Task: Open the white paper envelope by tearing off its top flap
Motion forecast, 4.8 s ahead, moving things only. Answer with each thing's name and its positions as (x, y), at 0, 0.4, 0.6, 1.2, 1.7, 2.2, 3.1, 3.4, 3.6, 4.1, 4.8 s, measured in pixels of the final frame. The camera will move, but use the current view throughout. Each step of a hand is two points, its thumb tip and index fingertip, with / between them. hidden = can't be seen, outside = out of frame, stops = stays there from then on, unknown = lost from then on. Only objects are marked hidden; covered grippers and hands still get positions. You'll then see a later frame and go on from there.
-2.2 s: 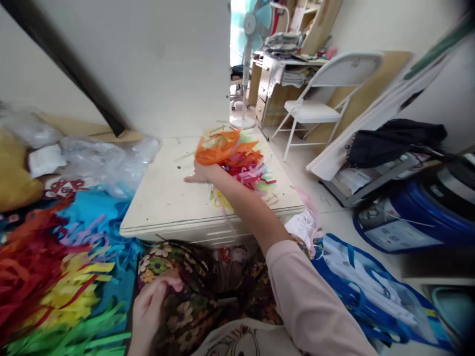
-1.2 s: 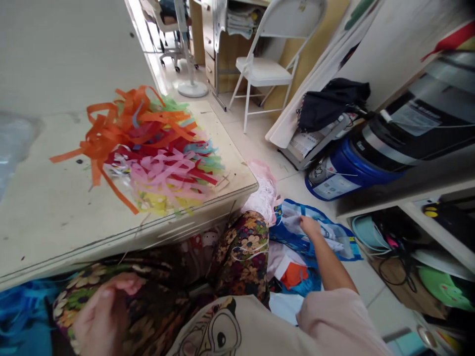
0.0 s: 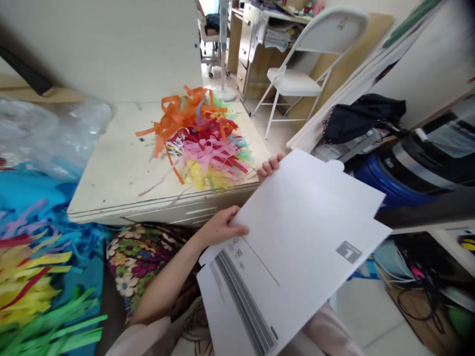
white paper envelope: (289, 252) (231, 211) (220, 237) (229, 226) (208, 229) (206, 239) (216, 214) (208, 202) (201, 216) (211, 228) (204, 230)
left hand: (248, 230)/(247, 217) (186, 252)/(186, 247) (196, 257)/(199, 242) (214, 230)/(191, 207) (185, 227)/(181, 222) (176, 234)/(175, 225) (180, 257)/(189, 251) (183, 266)/(191, 256) (165, 276)/(177, 245) (169, 232)/(156, 223) (153, 232)/(142, 232)

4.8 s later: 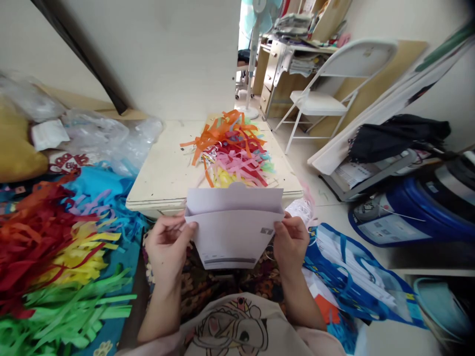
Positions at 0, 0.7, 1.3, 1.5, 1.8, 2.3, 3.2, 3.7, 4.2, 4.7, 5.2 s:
white paper envelope: (233, 227) (235, 235) (244, 256) (250, 257) (255, 256) (254, 252) (256, 235) (264, 232) (268, 226) (240, 226) (233, 226)
left hand: (193, 222)/(185, 221) (197, 222)/(192, 220) (218, 229)/(207, 221) (228, 241)/(222, 239) (237, 241)/(233, 237) (236, 240)/(229, 231) (234, 239)/(230, 229) (238, 263)/(233, 253) (234, 252)/(235, 247) (209, 235)/(206, 236) (205, 238)/(202, 239)
right hand: (275, 221)/(280, 224) (276, 220)/(277, 221) (277, 221)/(279, 219) (284, 222)/(286, 219) (289, 222)/(290, 218) (287, 218)/(289, 214) (287, 215)/(288, 211) (291, 214)/(291, 211) (296, 214)/(298, 211) (277, 226)/(280, 218) (266, 230)/(267, 227)

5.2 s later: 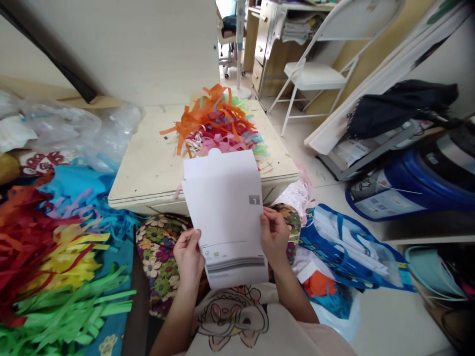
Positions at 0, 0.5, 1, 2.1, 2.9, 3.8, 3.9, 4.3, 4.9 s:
white paper envelope: (226, 216) (225, 212) (223, 207) (221, 213) (219, 218) (210, 209) (210, 209) (219, 212) (215, 232)
right hand: (260, 217)/(261, 215) (256, 213)/(263, 221) (254, 205)/(259, 203) (252, 224)/(254, 225) (237, 232)/(243, 214) (241, 227)/(245, 222) (241, 227)/(245, 224) (248, 211)/(255, 213) (234, 232)/(239, 241)

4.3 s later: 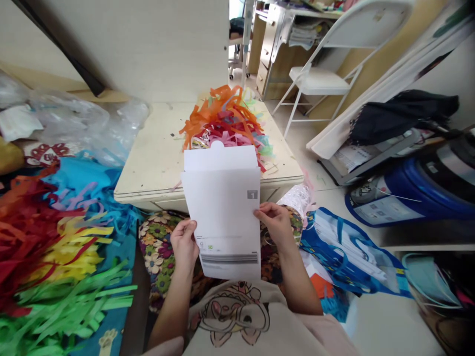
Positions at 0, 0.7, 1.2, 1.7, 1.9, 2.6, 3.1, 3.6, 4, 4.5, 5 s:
white paper envelope: (224, 211) (221, 229) (220, 236) (224, 239) (233, 232) (238, 218) (241, 227) (239, 234) (239, 241) (235, 236) (235, 237)
left hand: (196, 221)/(191, 222) (194, 221)/(189, 223) (194, 222)/(188, 222) (192, 229)/(189, 228) (200, 233)/(195, 227) (209, 230)/(207, 216) (211, 234)/(211, 223) (213, 240)/(211, 224) (202, 235)/(206, 225) (210, 217)/(210, 207) (228, 212)/(223, 202)
right hand: (254, 210)/(260, 213) (241, 230)/(245, 240) (243, 228)/(262, 242) (253, 225)/(264, 238) (260, 220)/(265, 230) (261, 225)/(259, 228) (274, 228)/(266, 225) (271, 235)/(265, 226) (281, 225)/(277, 216) (269, 211)/(270, 207) (252, 207)/(264, 191)

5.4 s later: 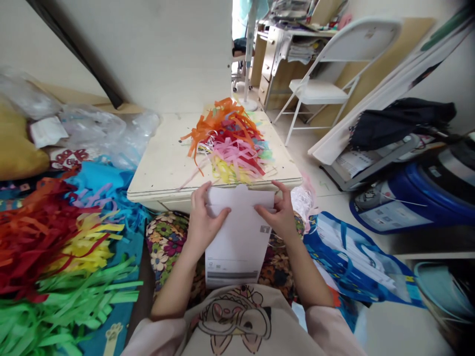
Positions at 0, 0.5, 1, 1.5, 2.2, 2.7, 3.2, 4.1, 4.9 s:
white paper envelope: (237, 235) (232, 235) (235, 238) (236, 246) (235, 248) (234, 250) (234, 253) (224, 249) (221, 254)
left hand: (226, 208)/(211, 183) (213, 207)/(217, 194) (212, 212)/(205, 218) (211, 213)/(215, 217) (220, 217)/(229, 202) (238, 216)/(228, 222) (231, 220)/(239, 222) (238, 219)/(236, 220) (238, 225)/(238, 224)
right hand: (255, 206)/(268, 185) (258, 207)/(262, 195) (266, 209)/(267, 203) (267, 215)/(266, 217) (257, 218)/(252, 212) (244, 215)/(239, 213) (248, 217)/(245, 221) (240, 218)/(241, 221) (239, 228)/(238, 226)

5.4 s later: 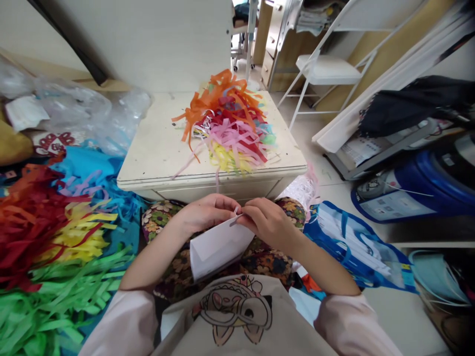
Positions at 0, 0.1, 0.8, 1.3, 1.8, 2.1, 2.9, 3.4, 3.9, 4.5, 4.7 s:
white paper envelope: (219, 246) (219, 246) (228, 237) (237, 234) stops
right hand: (238, 219)/(241, 215) (239, 220)/(241, 215) (245, 206)/(246, 208) (245, 195)/(243, 199) (246, 208)/(241, 195) (247, 207)/(244, 197) (264, 204)/(258, 203) (241, 208)/(239, 194) (241, 208)/(238, 194) (248, 195)/(238, 193) (248, 195)/(242, 196)

